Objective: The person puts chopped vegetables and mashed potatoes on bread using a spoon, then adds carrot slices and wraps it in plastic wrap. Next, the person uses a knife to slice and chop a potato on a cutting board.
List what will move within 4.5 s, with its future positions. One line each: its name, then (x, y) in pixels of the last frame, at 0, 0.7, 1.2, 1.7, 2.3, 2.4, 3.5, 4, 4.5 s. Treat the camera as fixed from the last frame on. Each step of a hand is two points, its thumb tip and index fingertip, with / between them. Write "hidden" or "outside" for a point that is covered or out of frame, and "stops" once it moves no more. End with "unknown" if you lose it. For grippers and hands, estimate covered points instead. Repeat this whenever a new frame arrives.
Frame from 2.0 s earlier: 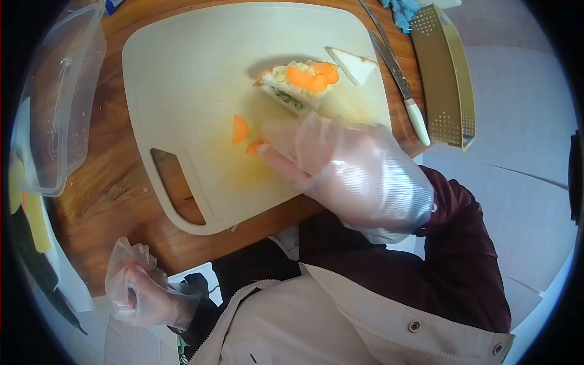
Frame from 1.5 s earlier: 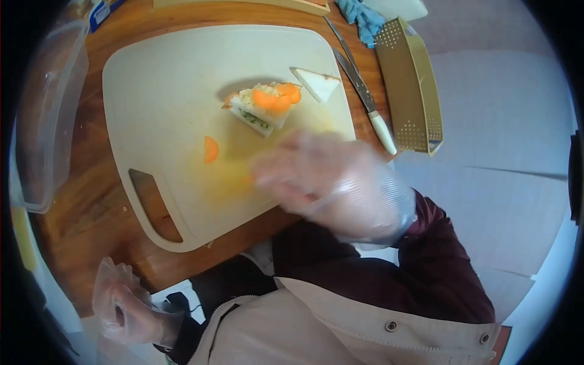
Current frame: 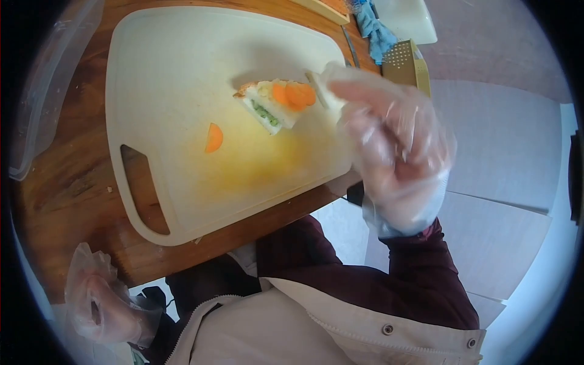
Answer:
half-round carrot slice: (214, 138) (222, 154) (228, 155) (259, 125) (301, 88) (303, 87) (299, 74) (307, 65) (356, 72)
left hand: (90, 277)/(82, 259) (91, 272)/(80, 250) (91, 272)/(91, 266) (95, 274)/(84, 255) (93, 281)/(81, 257) (95, 280)/(83, 256) (82, 280)/(79, 263) (86, 280)/(83, 270) (90, 264)/(79, 249)
right hand: (330, 118)/(330, 110) (258, 157)/(266, 154) (266, 172)/(272, 167) (267, 164)/(267, 159) (316, 108)/(321, 96) (317, 107)/(326, 98) (318, 63)/(291, 55) (306, 73)/(294, 63) (361, 78)/(356, 87)

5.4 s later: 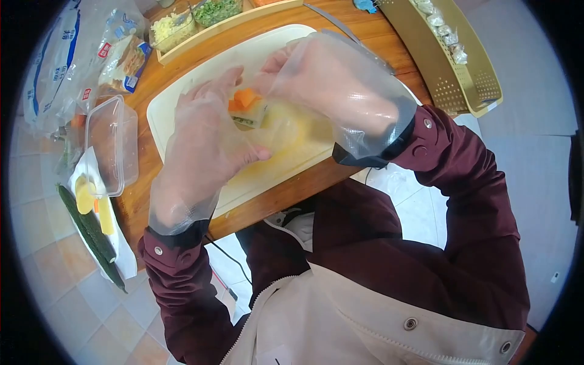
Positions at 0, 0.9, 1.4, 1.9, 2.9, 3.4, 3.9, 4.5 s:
half-round carrot slice: hidden (255, 79) (254, 77) (257, 82) (254, 91) (254, 91) hidden hidden
triangular white bread slice: hidden hidden hidden hidden (309, 68) (261, 78) (239, 87) (246, 96)
left hand: (259, 148)/(237, 69) (267, 150)/(237, 68) (271, 154)/(243, 67) (275, 158)/(252, 69) (229, 172)/(190, 111) (183, 123)/(182, 109) (204, 97)/(202, 91) (217, 87)/(215, 86)
right hand: (263, 87)/(273, 88) (268, 71)/(279, 70) (265, 70)/(277, 69) (272, 75)/(279, 78) (327, 77)/(329, 62) (282, 70)/(275, 62) (256, 76)/(246, 68) (242, 81)/(258, 76)

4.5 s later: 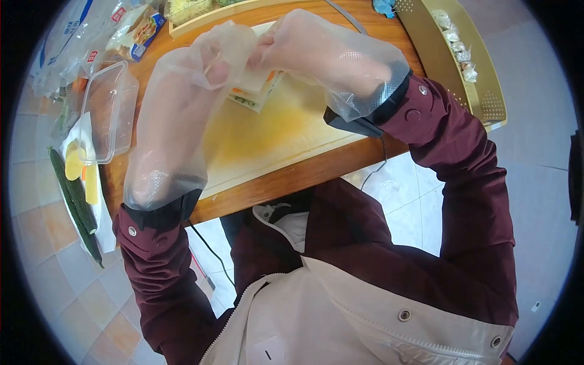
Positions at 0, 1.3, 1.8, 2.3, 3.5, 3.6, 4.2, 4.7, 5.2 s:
triangular white bread slice: (252, 78) (253, 74) (242, 75) (244, 78) (251, 85) (249, 86) (243, 85) (247, 89) (252, 92)
left hand: (224, 62)/(222, 63) (214, 81)/(214, 51) (213, 91)/(210, 97) (207, 91)/(212, 88) (210, 106)/(220, 85) (210, 102)/(219, 83) (193, 107)/(184, 88) (239, 114)/(243, 63) (230, 107)/(249, 77)
right hand: (250, 62)/(267, 61) (266, 59)/(259, 55) (261, 66)/(253, 54) (260, 62)/(249, 56) (260, 81)/(236, 80) (265, 86)/(242, 79) (259, 94)/(232, 82) (275, 98)/(229, 90) (278, 88)/(234, 92)

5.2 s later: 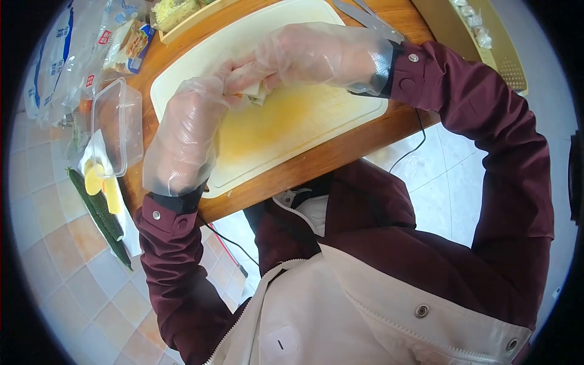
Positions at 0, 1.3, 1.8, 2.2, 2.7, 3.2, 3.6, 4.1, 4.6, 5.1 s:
triangular white bread slice: (247, 86) (246, 84) (243, 80) (242, 75) (255, 64) (272, 65) (274, 66) (259, 68) (238, 81) (238, 81)
left hand: (227, 104)/(242, 71) (236, 102)/(232, 62) (224, 106)/(227, 58) (227, 107)/(225, 44) (260, 125)/(243, 32) (270, 125)/(273, 45) (274, 126)/(272, 45) (266, 130)/(250, 28) (114, 225)/(66, 164) (29, 169)/(24, 140)
right hand: (275, 77)/(229, 89) (276, 72)/(230, 84) (275, 75)/(227, 79) (264, 59)/(229, 63) (313, 13)/outside (377, 28)/(354, 13) (382, 20)/outside unknown

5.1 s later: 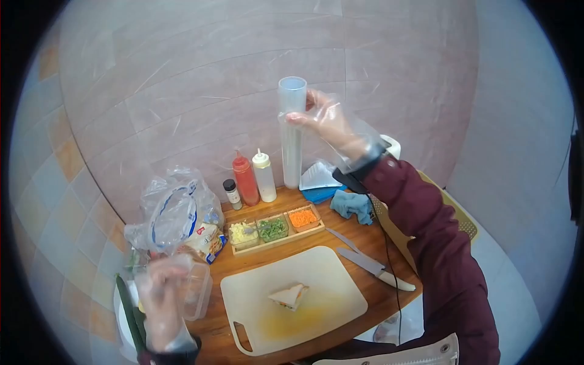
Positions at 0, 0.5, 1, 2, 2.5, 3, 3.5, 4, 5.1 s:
roll of plastic wrap: (292, 135) (283, 253) (295, 276) (313, 289) (307, 292) (312, 293) (299, 287) (314, 307) (247, 337)
left hand: (179, 282)/(179, 266) (221, 232)/(216, 214) (252, 264)/(256, 254) (219, 307)/(214, 279) (277, 299)/(272, 295) (252, 292)/(244, 283) (293, 314)/(281, 307) (261, 330)/(263, 328) (179, 323)/(192, 312)
right hand: (286, 117)/(291, 97) (262, 223)/(255, 199) (306, 266)/(273, 214) (272, 361)/(313, 200) outside/(327, 177) (438, 337)/(329, 212) outside/(300, 225) (468, 162)/(287, 175) (263, 334)/(236, 349)

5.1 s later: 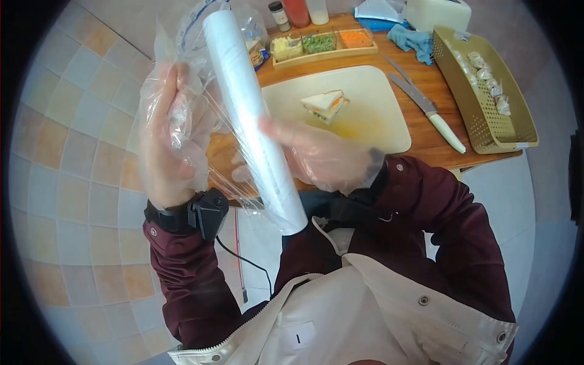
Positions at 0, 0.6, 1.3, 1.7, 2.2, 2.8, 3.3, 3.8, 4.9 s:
roll of plastic wrap: (255, 128) (245, 157) (210, 199) (175, 197) (181, 140) (203, 116) (225, 123) (220, 122) (223, 134)
clear plastic container: (195, 96) (195, 96) (195, 96) (205, 105) (188, 88) (206, 99) (218, 101) stops
left hand: (164, 76)/(185, 68) (124, 191)/(132, 177) (120, 211)/(123, 199) (111, 200)/(121, 183) (115, 140)/(125, 127) (137, 104)/(152, 97) (139, 100)/(148, 100) (171, 200)/(180, 195) (253, 222)/(271, 218)
right hand: (267, 107)/(237, 139) (238, 145)/(239, 180) (225, 193)/(230, 198) (232, 88)/(233, 83) (210, 72)/(210, 72) (224, 81)/(220, 81) (277, 139)/(264, 105) (274, 99)/(271, 92) (247, 120)/(251, 110)

